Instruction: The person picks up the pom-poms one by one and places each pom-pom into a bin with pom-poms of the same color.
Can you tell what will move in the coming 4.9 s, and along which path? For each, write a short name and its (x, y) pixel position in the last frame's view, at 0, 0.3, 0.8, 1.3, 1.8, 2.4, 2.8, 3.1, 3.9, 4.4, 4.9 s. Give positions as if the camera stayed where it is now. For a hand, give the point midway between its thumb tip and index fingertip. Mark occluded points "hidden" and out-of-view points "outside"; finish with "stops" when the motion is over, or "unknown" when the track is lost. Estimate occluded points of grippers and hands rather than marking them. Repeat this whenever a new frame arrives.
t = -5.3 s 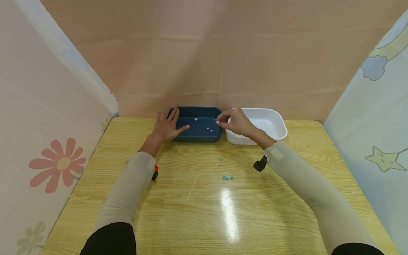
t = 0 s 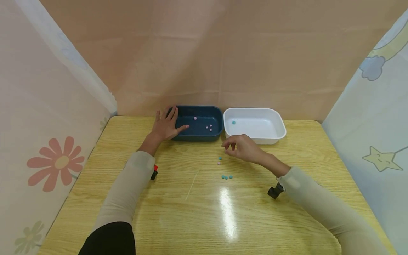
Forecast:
pink pom-pom: (219, 164) (219, 164) (219, 164) (219, 164) (219, 163) (219, 163) (219, 163) (219, 163) (219, 157) (219, 148) (219, 140)
right hand: (227, 150) (225, 156) (224, 161) (222, 164) (221, 165) (221, 165) (221, 166) (221, 165) (222, 159) (222, 150) (221, 142)

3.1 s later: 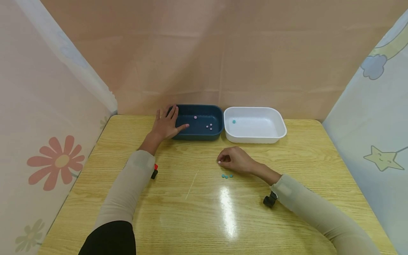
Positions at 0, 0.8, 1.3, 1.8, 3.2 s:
pink pom-pom: (219, 162) (219, 156) (219, 147) (219, 139) (216, 117)
right hand: (221, 165) (222, 158) (222, 149) (221, 141) (218, 118)

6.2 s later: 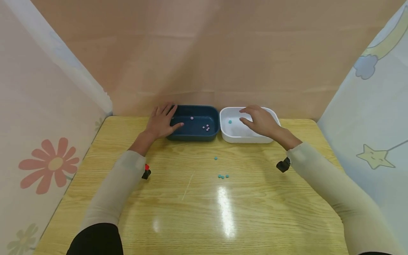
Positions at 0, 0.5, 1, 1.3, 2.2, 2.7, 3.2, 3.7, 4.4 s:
left hand: (182, 114) (188, 121) (201, 136) (207, 147) (216, 156) (219, 158) (219, 160) stops
right hand: (244, 115) (256, 116) (262, 118) stops

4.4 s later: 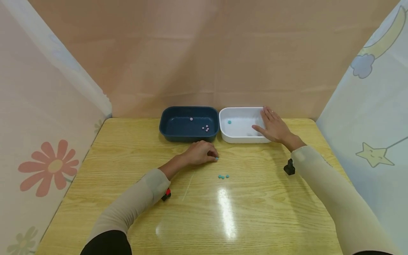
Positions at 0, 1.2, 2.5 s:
light blue pom-pom: (216, 158) (228, 137) (227, 118)
left hand: (221, 161) (232, 139) (232, 119)

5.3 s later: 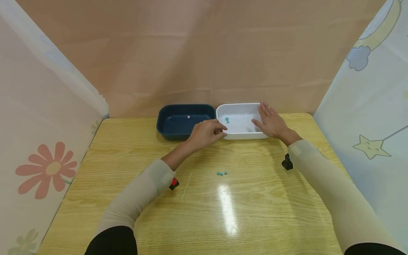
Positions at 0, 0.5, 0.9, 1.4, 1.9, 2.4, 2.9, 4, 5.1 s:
light blue pom-pom: (219, 174) (219, 174) (219, 174) (219, 174) (219, 174) (219, 173) (219, 173) (221, 160) (224, 135)
left hand: (229, 133) (227, 146) (224, 156) (222, 169) (222, 175) (222, 176) (223, 176) (225, 163) (227, 137)

